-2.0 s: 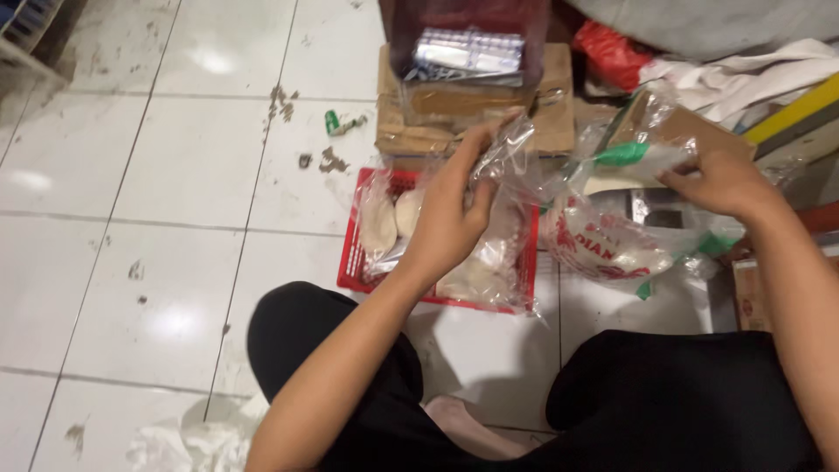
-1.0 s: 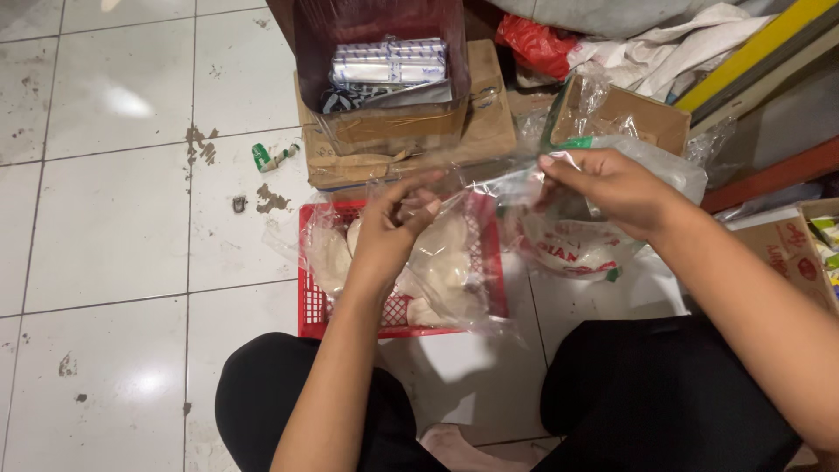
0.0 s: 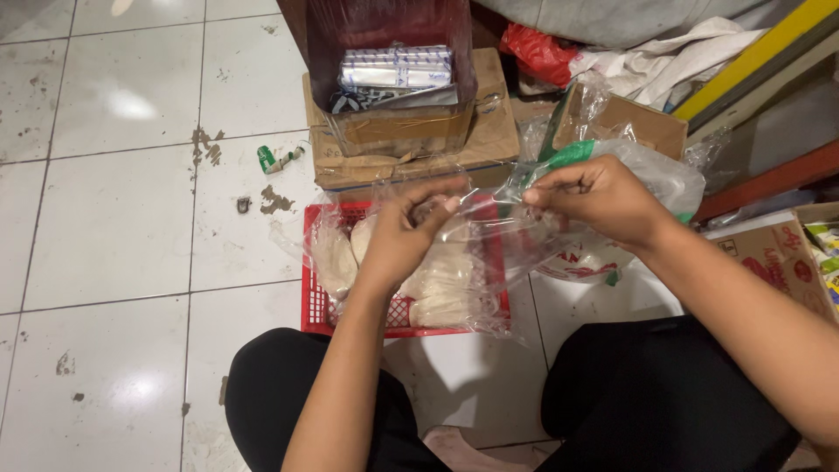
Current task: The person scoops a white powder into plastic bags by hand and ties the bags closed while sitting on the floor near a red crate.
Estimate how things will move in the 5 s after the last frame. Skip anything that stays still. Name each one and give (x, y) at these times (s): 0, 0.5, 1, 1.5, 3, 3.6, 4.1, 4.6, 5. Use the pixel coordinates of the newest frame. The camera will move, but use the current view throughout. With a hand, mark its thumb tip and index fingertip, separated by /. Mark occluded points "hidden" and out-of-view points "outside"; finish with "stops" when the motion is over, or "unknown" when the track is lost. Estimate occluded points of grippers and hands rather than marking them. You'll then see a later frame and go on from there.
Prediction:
small clear plastic bag: (485, 212) (501, 230) (497, 229) (501, 226) (494, 210) (477, 217) (497, 219) (474, 206) (480, 195)
left hand: (460, 204)/(464, 183) (485, 217)/(489, 212) (480, 205)/(480, 209) (483, 207)/(486, 196) (470, 210)/(460, 178) (430, 199)/(427, 179) (472, 236)/(464, 205) (451, 194)/(436, 169) (438, 216)/(459, 193)
right hand: (534, 203)/(529, 205) (519, 211)/(517, 221) (513, 210)/(513, 223) (519, 201)/(504, 211) (537, 188)/(535, 185) (535, 214)/(532, 209) (554, 185)/(532, 171) (545, 212)/(522, 182) (531, 194)/(526, 167)

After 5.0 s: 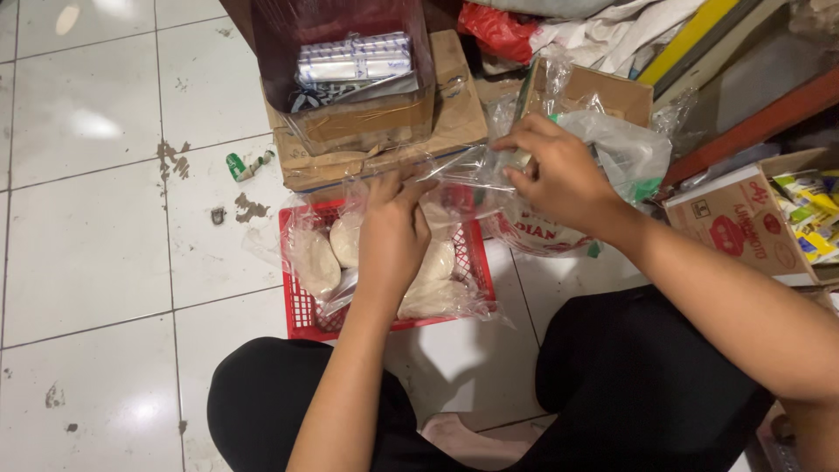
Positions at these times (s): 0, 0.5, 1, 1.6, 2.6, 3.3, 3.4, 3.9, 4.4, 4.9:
small clear plastic bag: (454, 181) (449, 188) (440, 212) (447, 188) (442, 173) (442, 171) (445, 170) (442, 174) (441, 175) (441, 182)
metal scoop: hidden (594, 182) (594, 182) (563, 171) hidden (548, 175) (542, 176) (545, 171) (544, 172) (557, 167)
left hand: (413, 206)/(432, 181) (422, 184)/(427, 170) (445, 197)/(440, 160) (438, 191)/(419, 149) (445, 190)/(425, 145) (448, 187)/(429, 140) (448, 187)/(429, 140) (443, 189)/(424, 138) (441, 193)/(422, 144) (444, 200)/(428, 145)
right hand: (505, 175)/(497, 149) (517, 212)/(494, 153) (596, 165)/(581, 148) (562, 186)/(565, 174) (575, 180)/(577, 177) (559, 161)/(562, 179) (557, 160)/(561, 176) (558, 165)/(575, 184) (559, 168)/(573, 187) (573, 159)/(599, 179)

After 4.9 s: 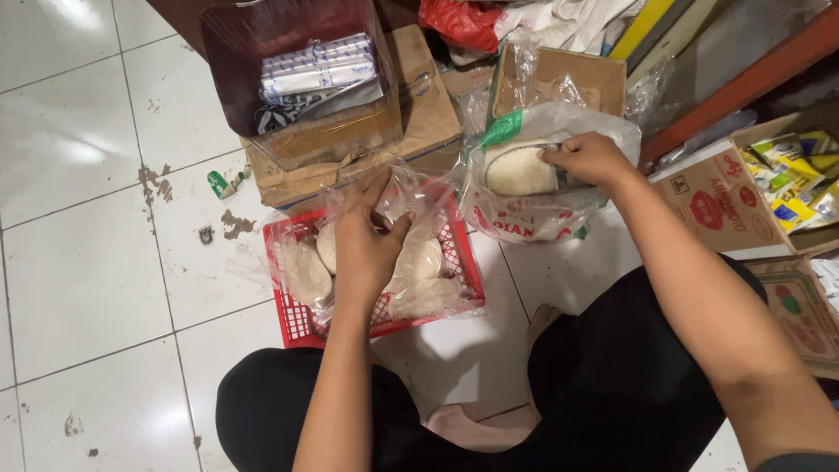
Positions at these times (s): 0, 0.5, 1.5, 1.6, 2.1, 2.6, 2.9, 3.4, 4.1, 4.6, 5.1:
small clear plastic bag: (406, 203) (406, 220) (387, 215) (387, 211) (394, 217) (419, 221) (417, 226) (417, 231) (411, 226) (410, 213) (412, 208)
metal scoop: (524, 170) (526, 159) (443, 219) (444, 218) (451, 214) (451, 217) (445, 220) (441, 222) (443, 188) (551, 169) (525, 172)
left hand: (411, 221)/(388, 168) (402, 232)/(395, 193) (427, 257)/(411, 205) (428, 256)/(413, 204) (427, 250)/(413, 192) (442, 255)/(426, 190) (443, 254)/(422, 186) (444, 251)/(421, 189) (430, 240)/(406, 187) (425, 241)/(406, 186) (430, 233)/(410, 184)
right hand: (543, 157)/(571, 174) (550, 144)/(576, 165) (452, 194)/(495, 207) (451, 196)/(494, 207) (460, 189)/(500, 202) (452, 197)/(491, 204) (445, 204)/(478, 204) (439, 213)/(467, 206) (435, 207)/(456, 192) (559, 154)/(585, 159) (517, 168)/(526, 166)

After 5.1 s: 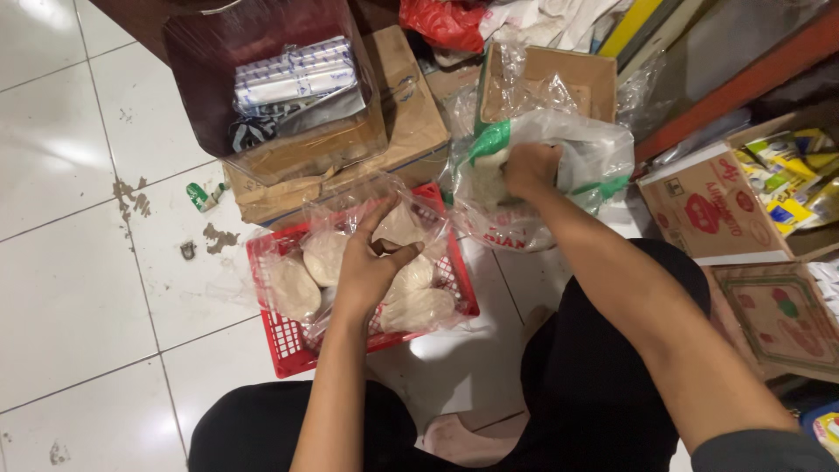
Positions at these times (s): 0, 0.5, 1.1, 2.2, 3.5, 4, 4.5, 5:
small clear plastic bag: (400, 223) (396, 219) (401, 223) (404, 223) (406, 262) (400, 262) (405, 230) (411, 221)
metal scoop: (516, 174) (496, 174) (503, 168) (518, 171) (424, 221) (440, 207) (532, 171) (504, 187)
left hand: (420, 249)/(396, 198) (419, 249)/(395, 195) (423, 252)/(401, 197) (426, 256)/(409, 195) (429, 266)/(402, 200) (418, 263)/(394, 203) (424, 255)/(401, 194) (427, 252)/(405, 194)
right hand: (509, 168)/(518, 166) (507, 149)/(516, 167) (516, 158)/(519, 169) (544, 157)/(560, 175) (416, 218)/(424, 210) (451, 176)/(481, 181) (522, 188)/(540, 169) (509, 165)/(519, 169)

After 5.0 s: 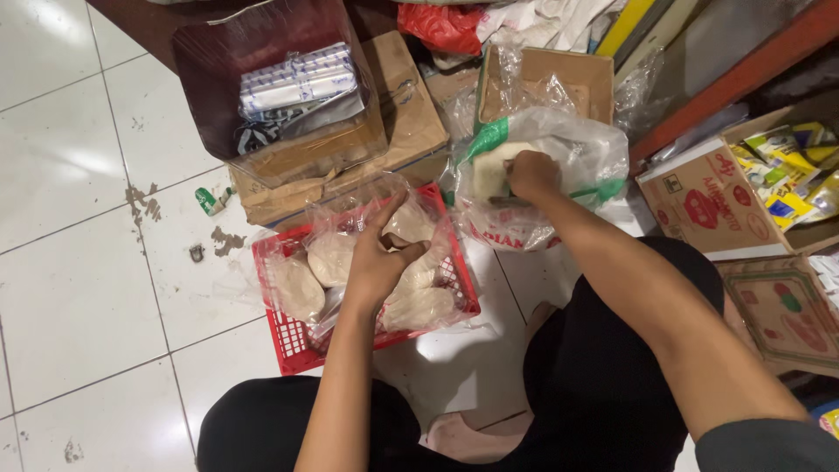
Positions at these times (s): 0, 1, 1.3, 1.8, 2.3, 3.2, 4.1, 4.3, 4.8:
small clear plastic bag: (409, 220) (404, 220) (403, 219) (404, 224) (415, 252) (414, 244) (367, 279) (343, 314) (351, 303)
metal scoop: (503, 187) (510, 168) (509, 169) (515, 170) (439, 213) (469, 168) (514, 150) (494, 148) (490, 155)
left hand: (425, 251)/(403, 194) (421, 257)/(401, 201) (422, 257)/(403, 200) (421, 266)/(401, 200) (427, 267)/(403, 197) (420, 259)/(394, 216) (313, 287)/(321, 265) (303, 308)/(314, 294) (313, 312)/(326, 295)
right hand: (508, 166)/(518, 169) (536, 162)/(549, 177) (532, 161)/(543, 178) (534, 155)/(563, 172) (445, 199)/(476, 198) (483, 153)/(512, 172) (532, 131)/(570, 157) (511, 129)/(544, 152) (507, 141)/(541, 163)

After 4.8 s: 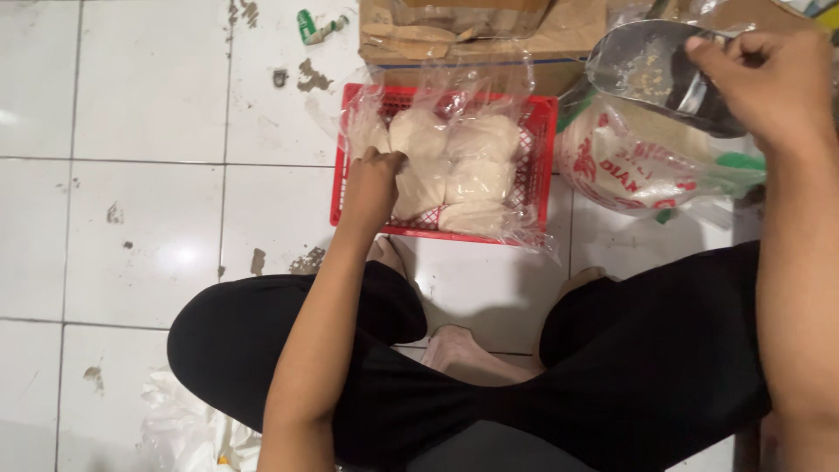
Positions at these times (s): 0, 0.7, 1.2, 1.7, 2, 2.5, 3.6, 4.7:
metal scoop: (653, 68) (692, 97) (637, 117) stops
large printed plastic bag of white powder: (649, 151) (649, 151) (659, 130) (629, 150) (651, 134) (632, 144) (649, 144) (645, 142)
left hand: (387, 170)/(405, 159) (640, 89)/(632, 50) (626, 70)/(663, 22) (569, 51)/(580, 60) (612, 85)/(613, 32) (578, 72)/(574, 59) (585, 108)/(615, 94) (617, 124)/(608, 117)
right hand: (699, 48)/(726, 88) (726, 122)/(748, 100) (731, 114)/(742, 73) (742, 93)/(732, 83) (734, 93)/(742, 83) (742, 109)/(748, 95) (724, 170)/(723, 153) (668, 165)/(679, 160)

